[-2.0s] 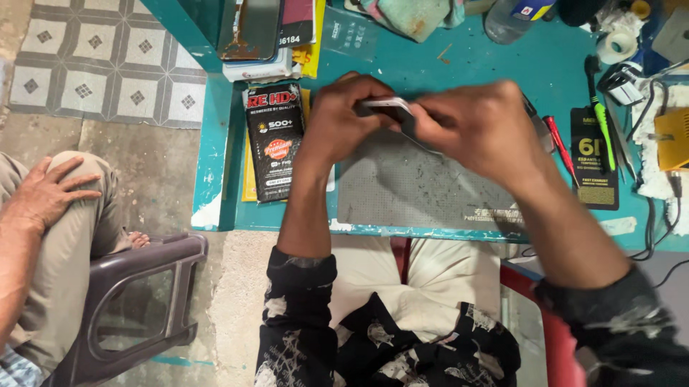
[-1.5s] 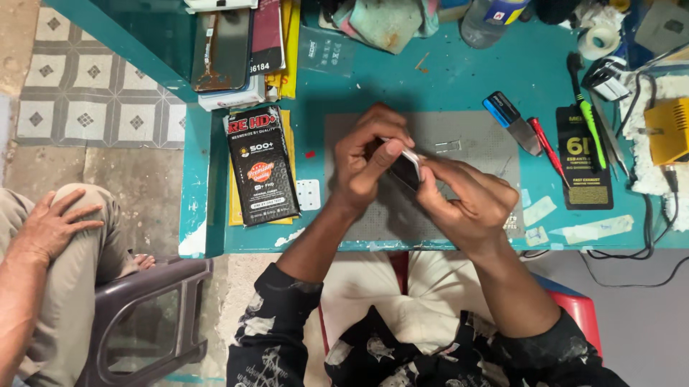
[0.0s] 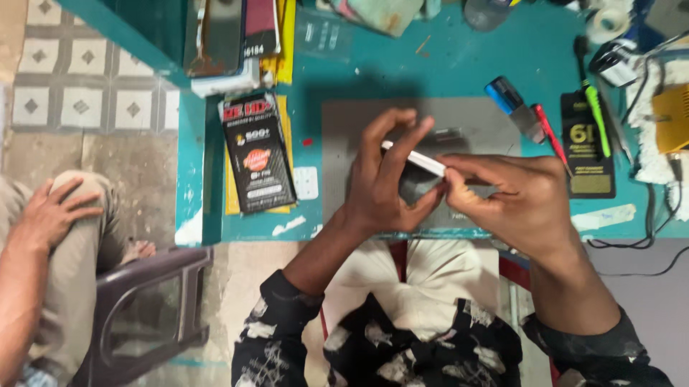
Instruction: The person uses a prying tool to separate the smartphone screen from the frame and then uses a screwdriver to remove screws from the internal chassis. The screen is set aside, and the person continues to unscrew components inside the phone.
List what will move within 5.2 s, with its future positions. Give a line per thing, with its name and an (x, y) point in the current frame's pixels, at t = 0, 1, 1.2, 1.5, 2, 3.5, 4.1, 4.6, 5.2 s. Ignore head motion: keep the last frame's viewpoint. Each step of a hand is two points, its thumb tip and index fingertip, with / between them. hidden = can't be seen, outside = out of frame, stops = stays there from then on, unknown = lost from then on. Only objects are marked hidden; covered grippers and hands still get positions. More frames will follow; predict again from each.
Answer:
smartphone body with battery: (412, 172) (366, 170) (366, 165) (370, 148) hidden (380, 59) (361, 49) (366, 50) (369, 50)
pale phone back cover: (416, 160) (380, 145) (383, 139) (410, 107) (490, 106) (500, 105) stops
left hand: (442, 181)/(424, 122) (343, 160)/(334, 108) (318, 145)/(332, 97) (315, 103)/(349, 96) unknown
right hand: (447, 173)/(446, 151) (419, 175)/(420, 148) (424, 177)/(429, 155) (451, 144)/(459, 130) (520, 117)/(522, 111) (426, 109)/(427, 99) (421, 171)/(399, 164) (427, 163)/(402, 156) (423, 150)/(407, 138)

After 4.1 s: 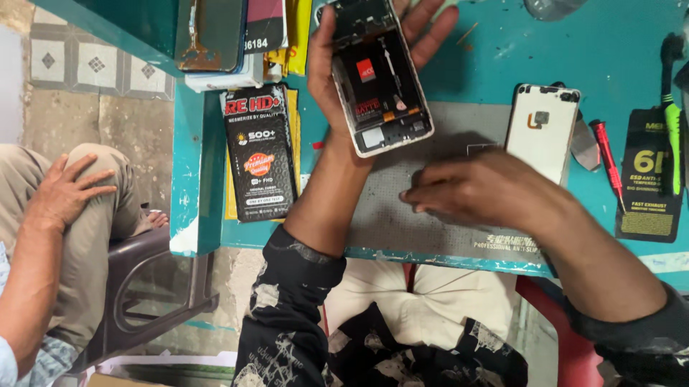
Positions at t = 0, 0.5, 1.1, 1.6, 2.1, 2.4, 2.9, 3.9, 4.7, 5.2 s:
smartphone body with battery: (377, 77) (381, 82) (384, 84) (386, 83) (391, 86) (389, 89) (386, 83) (380, 221) (402, 222) (408, 219)
left hand: (323, 20)/(386, 5) (332, 17)/outside (338, 32)/outside (349, 35)/outside (369, 47)/outside (369, 45)/outside (354, 42)/outside (384, 239)/(334, 187) (392, 256)/(362, 198) (396, 254)/(369, 191)
right hand: (432, 210)/(409, 199) (441, 200)/(414, 190) (439, 186)/(423, 171) (427, 178)/(436, 165) (425, 170)/(427, 156) (423, 167)/(430, 159) (421, 168)/(447, 129) (466, 175)/(470, 167) (534, 223)/(538, 211) (611, 182)/(613, 174)

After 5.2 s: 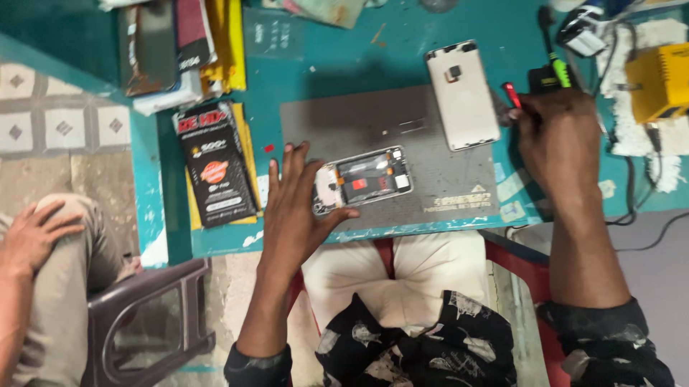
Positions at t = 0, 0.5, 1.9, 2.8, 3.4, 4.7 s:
red precision screwdriver: (515, 100) (478, 118) (412, 127) (400, 128) stops
right hand: (524, 113)/(523, 106) (479, 122)/(505, 90) (407, 139)/(417, 105) (397, 139)/(405, 111) (397, 139)/(408, 104) (399, 140)/(411, 104)

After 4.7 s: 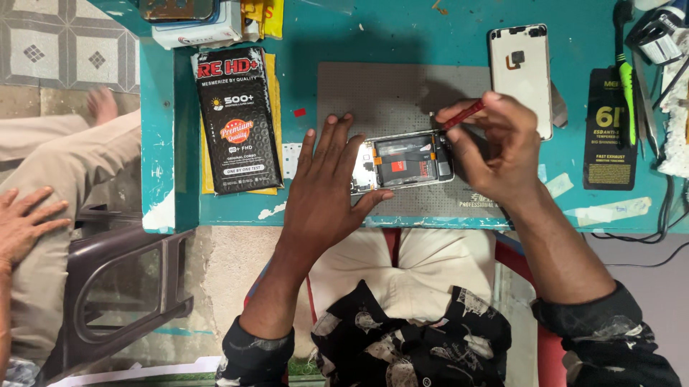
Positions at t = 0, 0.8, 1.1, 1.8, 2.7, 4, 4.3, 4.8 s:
red precision screwdriver: (461, 115) (464, 110) (462, 114) (462, 115) (479, 106) (482, 124) stops
left hand: (391, 193)/(359, 134) (391, 196)/(358, 135) (391, 195)/(358, 136) (391, 196)/(356, 136) (424, 139)/(427, 129) (430, 130)/(418, 128) (427, 133)/(418, 133) (429, 134)/(422, 132)
right hand: (450, 133)/(486, 96) (452, 133)/(489, 92) (453, 126)/(484, 85) (445, 128)/(485, 88) (458, 125)/(517, 87) (465, 141)/(509, 100) stops

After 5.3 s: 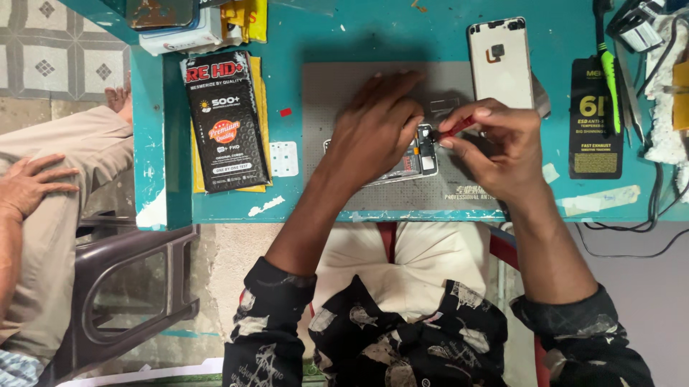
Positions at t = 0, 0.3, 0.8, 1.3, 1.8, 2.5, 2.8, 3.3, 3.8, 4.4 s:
left hand: (419, 122)/(413, 115) (394, 156)/(394, 143) (385, 177)/(384, 155) stops
right hand: (447, 143)/(481, 109) (449, 138)/(492, 105) (451, 139)/(493, 104) (450, 139)/(487, 106) (461, 133)/(486, 113) (452, 138)/(480, 114) (438, 143)/(469, 113) (442, 138)/(472, 110) (459, 138)/(480, 118) (449, 142)/(489, 113)

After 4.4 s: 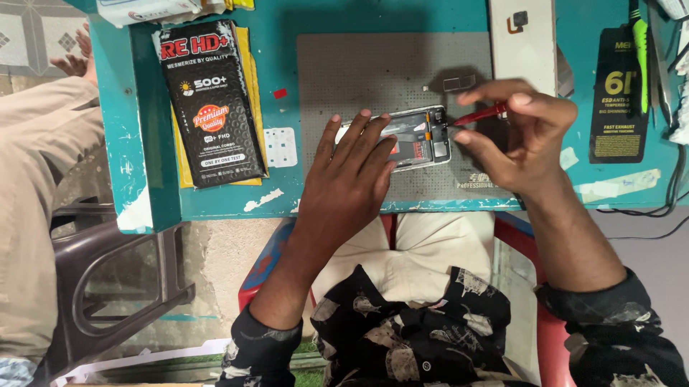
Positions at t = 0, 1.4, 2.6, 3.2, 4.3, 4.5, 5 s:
red precision screwdriver: (479, 114) (485, 107) (490, 105) (485, 105) (513, 132) (506, 152) (504, 146)
left hand: (389, 165)/(389, 142) (390, 169)/(389, 143) (390, 167)/(389, 143) (389, 167)/(389, 141) (399, 168)/(406, 149) (427, 149)/(441, 127) (445, 134)/(434, 129)
right hand: (462, 128)/(515, 98) (463, 133)/(516, 93) (461, 123)/(523, 82) (456, 122)/(522, 80) (487, 144)/(562, 112) (485, 160)/(554, 138) (478, 160)/(547, 132)

